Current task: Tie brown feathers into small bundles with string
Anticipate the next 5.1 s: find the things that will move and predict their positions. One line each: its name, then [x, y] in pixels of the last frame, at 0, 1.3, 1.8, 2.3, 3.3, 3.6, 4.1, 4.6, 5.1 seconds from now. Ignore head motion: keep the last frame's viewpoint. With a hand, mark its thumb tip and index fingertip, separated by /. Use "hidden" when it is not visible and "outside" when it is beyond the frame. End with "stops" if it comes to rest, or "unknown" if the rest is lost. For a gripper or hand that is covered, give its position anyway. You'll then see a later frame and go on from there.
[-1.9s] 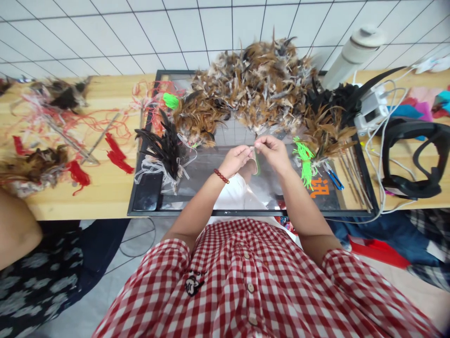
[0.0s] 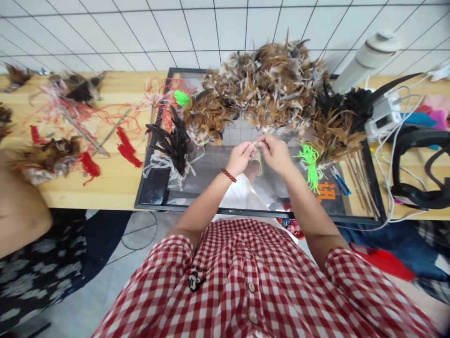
small brown feather bundle: [253, 150] [252, 157] [254, 156] [253, 152] [250, 160] [257, 158] [256, 155] [254, 150] [253, 151]
short neon green string: [257, 142] [252, 153] [254, 150] [248, 148] [257, 153] [260, 155] [260, 152] [256, 147] [254, 150]
left hand: [256, 143]/[256, 152] [250, 152]/[252, 156] [252, 146]/[252, 153] [254, 138]/[255, 146] [258, 151]/[251, 158] [263, 156]/[259, 163] [262, 146]/[259, 157] [260, 147]/[257, 152] [255, 145]/[255, 147]
right hand: [257, 144]/[254, 144] [252, 158]/[255, 164] [253, 154]/[253, 157] [256, 151]/[254, 135] [260, 147]/[259, 151] [260, 148]/[257, 150] [263, 146]/[262, 152] [258, 153]/[256, 149] [253, 154]/[255, 156]

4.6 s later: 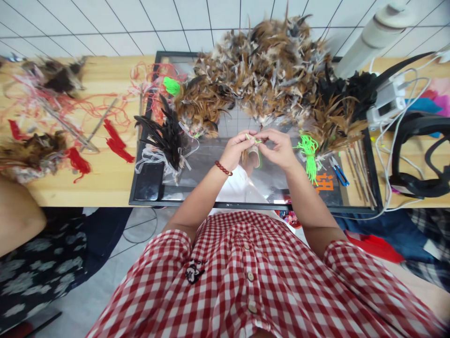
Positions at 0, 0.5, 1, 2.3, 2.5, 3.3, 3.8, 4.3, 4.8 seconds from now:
small brown feather bundle: [251, 142] [250, 143] [252, 133] [249, 137] [249, 137] [247, 133] [247, 134] [251, 144] [251, 146]
left hand: [257, 138]/[254, 144] [252, 136]/[252, 139] [250, 135]/[252, 137] [251, 125]/[243, 137] [255, 133]/[245, 135] [258, 135]/[250, 140] [257, 140]/[249, 140] [252, 144]/[246, 141] [249, 144]/[246, 144]
right hand: [254, 145]/[252, 140] [250, 146]/[252, 148] [256, 135]/[254, 138] [261, 131]/[263, 137] [258, 133]/[260, 136] [251, 139]/[251, 140] [256, 136]/[257, 143] [254, 136]/[251, 140] [252, 143]/[248, 144]

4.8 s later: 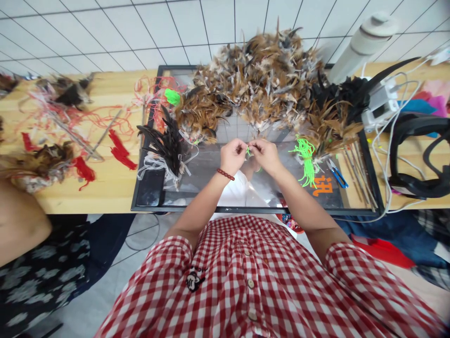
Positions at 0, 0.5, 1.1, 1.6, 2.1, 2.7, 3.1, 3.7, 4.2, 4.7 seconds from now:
small brown feather bundle: [249, 151] [249, 150] [248, 146] [228, 120] hidden hidden hidden hidden hidden hidden
short neon green string: [249, 150] [249, 149] [252, 150] [230, 137] [202, 151] stops
small brown feather bundle: hidden hidden hidden hidden [247, 143] [250, 143] [245, 139] [235, 138] [233, 138] [207, 132]
left hand: [247, 149]/[244, 150] [248, 148]/[244, 148] [251, 153]/[246, 150] [232, 133]/[222, 134] [231, 141]/[230, 140] [241, 136]/[240, 137] [244, 143]/[243, 144] [233, 132]/[232, 135] [230, 130]/[229, 134] [202, 123]/[204, 128]
right hand: [250, 148]/[246, 149] [252, 149]/[250, 149] [256, 144]/[254, 145] [246, 149]/[246, 146] [247, 143]/[250, 147] [259, 133]/[262, 138] [248, 138]/[248, 140] [247, 132]/[248, 137] [240, 142]/[235, 140] [217, 134]/[214, 132]

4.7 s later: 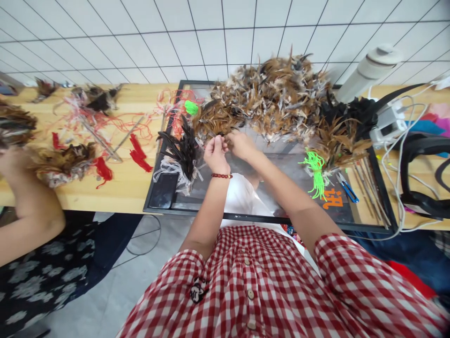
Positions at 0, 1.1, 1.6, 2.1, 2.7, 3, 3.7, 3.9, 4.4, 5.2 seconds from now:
small brown feather bundle: [222, 140] [234, 141] [238, 142] [243, 145] [240, 140] [240, 140] [254, 151] [250, 147] [257, 146] [258, 151]
left hand: [218, 132]/[220, 136] [234, 136]/[232, 141] [239, 138]/[238, 142] [243, 139]/[241, 144] [246, 139]/[242, 144] [246, 140]/[243, 144] [254, 154]/[258, 153] [247, 147]/[250, 150] [259, 148]/[255, 152] [258, 155]/[259, 157]
right hand: [229, 142]/[227, 140] [279, 135]/[278, 128] [275, 140]/[279, 133] [291, 134]/[291, 124] [260, 158]/[262, 148] [268, 154]/[264, 145] [262, 152]/[259, 150] [270, 147]/[266, 146] [258, 150]/[257, 144] [262, 153]/[260, 155]

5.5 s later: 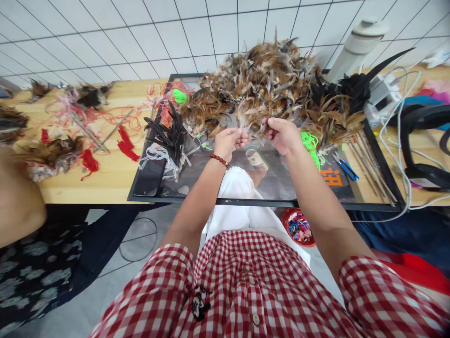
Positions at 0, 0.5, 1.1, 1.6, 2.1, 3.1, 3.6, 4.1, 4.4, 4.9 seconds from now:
small brown feather bundle: [243, 126] [244, 128] [246, 126] [251, 125] [248, 125] [251, 129] [253, 130] [250, 127] [254, 127] [251, 130]
left hand: [246, 126]/[242, 132] [247, 127]/[245, 131] [245, 129]/[244, 130] [249, 132]/[245, 137] [250, 132]/[248, 135] [252, 134]/[251, 137] [256, 137]/[257, 139] [253, 137]/[254, 140] [257, 140]/[258, 144] [256, 141]/[257, 143]
right hand: [265, 117]/[262, 122] [255, 141]/[254, 144] [256, 138]/[254, 139] [261, 126]/[258, 125] [247, 131]/[252, 135] [248, 131]/[256, 134] [250, 131]/[259, 136] [249, 135]/[254, 130] [251, 134]/[257, 139] [255, 126]/[259, 130]

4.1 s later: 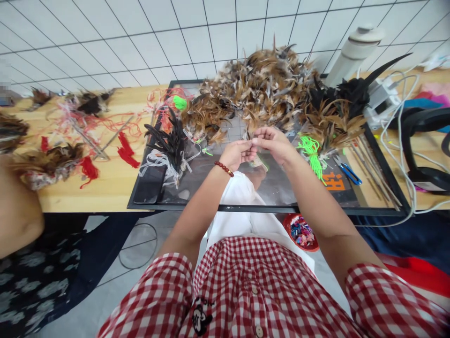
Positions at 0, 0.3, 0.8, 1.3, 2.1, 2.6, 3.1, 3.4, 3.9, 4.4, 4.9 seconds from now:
small brown feather bundle: [251, 133] [255, 133] [252, 136] [240, 131] [248, 135] [241, 131] [247, 133] [246, 135] [250, 129] [252, 133] [243, 132]
left hand: [254, 142]/[255, 146] [258, 146]/[259, 150] [257, 147]/[258, 149] [238, 130]/[239, 129] [255, 142]/[254, 145] [241, 133]/[242, 135] [247, 136]/[249, 139] [251, 139]/[251, 140] [255, 142]/[255, 144] [252, 137]/[252, 140] [243, 132]/[245, 135]
right hand: [251, 142]/[255, 136] [252, 141]/[259, 145] [256, 132]/[260, 136] [263, 140]/[256, 136] [250, 137]/[255, 136] [259, 149]/[263, 148] [258, 133]/[261, 137] [253, 141]/[254, 144] [248, 135]/[252, 143] [256, 134]/[257, 136] [260, 137]/[259, 140]

